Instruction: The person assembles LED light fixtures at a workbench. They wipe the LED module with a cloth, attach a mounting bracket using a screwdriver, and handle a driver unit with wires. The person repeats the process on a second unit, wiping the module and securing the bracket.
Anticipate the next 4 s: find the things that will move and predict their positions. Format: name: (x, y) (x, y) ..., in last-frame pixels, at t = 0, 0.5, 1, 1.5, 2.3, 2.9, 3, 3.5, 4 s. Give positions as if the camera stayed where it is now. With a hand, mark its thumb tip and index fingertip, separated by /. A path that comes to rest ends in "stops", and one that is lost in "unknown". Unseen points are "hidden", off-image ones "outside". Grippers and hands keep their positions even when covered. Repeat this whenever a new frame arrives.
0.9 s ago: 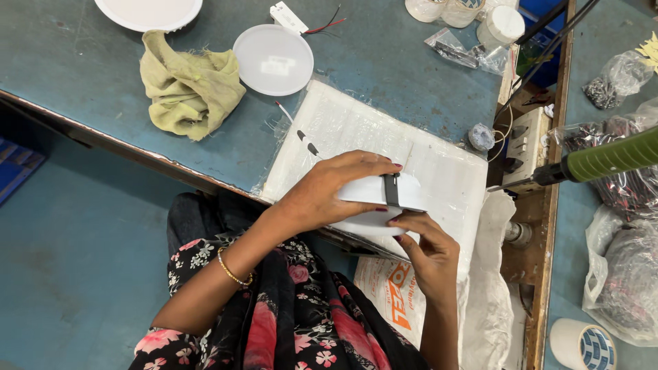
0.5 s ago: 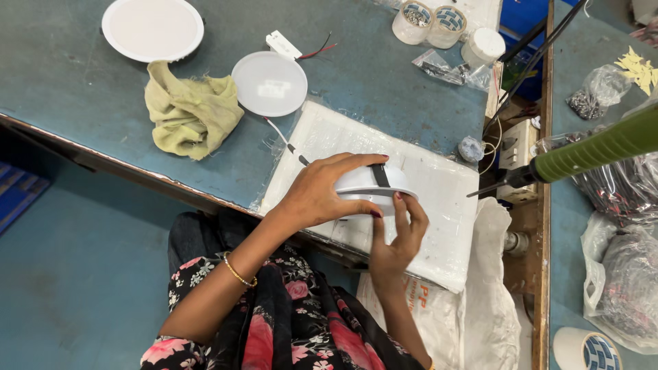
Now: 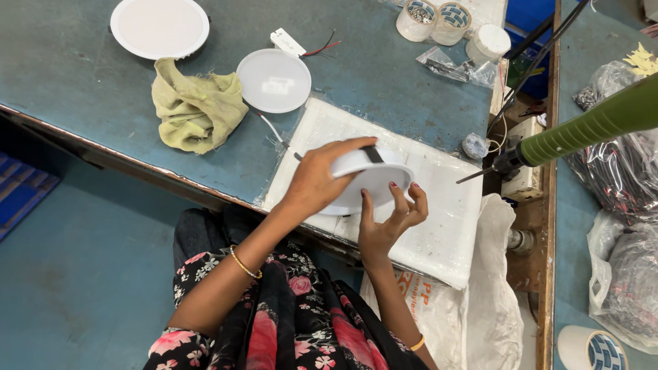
round white LED fixture with black clips: (365, 182) (348, 177) (353, 180) (357, 182) (356, 212) stops
left hand: (360, 171)/(369, 139) (328, 147)/(325, 126) (330, 149)/(329, 131) (339, 156)/(337, 127) (337, 223)/(366, 162) (342, 215)/(357, 187) (342, 215)/(356, 187) (343, 212)/(352, 185) (334, 217)/(355, 186)
right hand: (366, 193)/(397, 185) (382, 192)/(375, 183) (386, 188)/(387, 176) (380, 203)/(388, 184) (359, 231)/(376, 191) (370, 189)/(369, 193) (369, 188)/(370, 193) (362, 186)/(368, 192) (367, 188)/(369, 192)

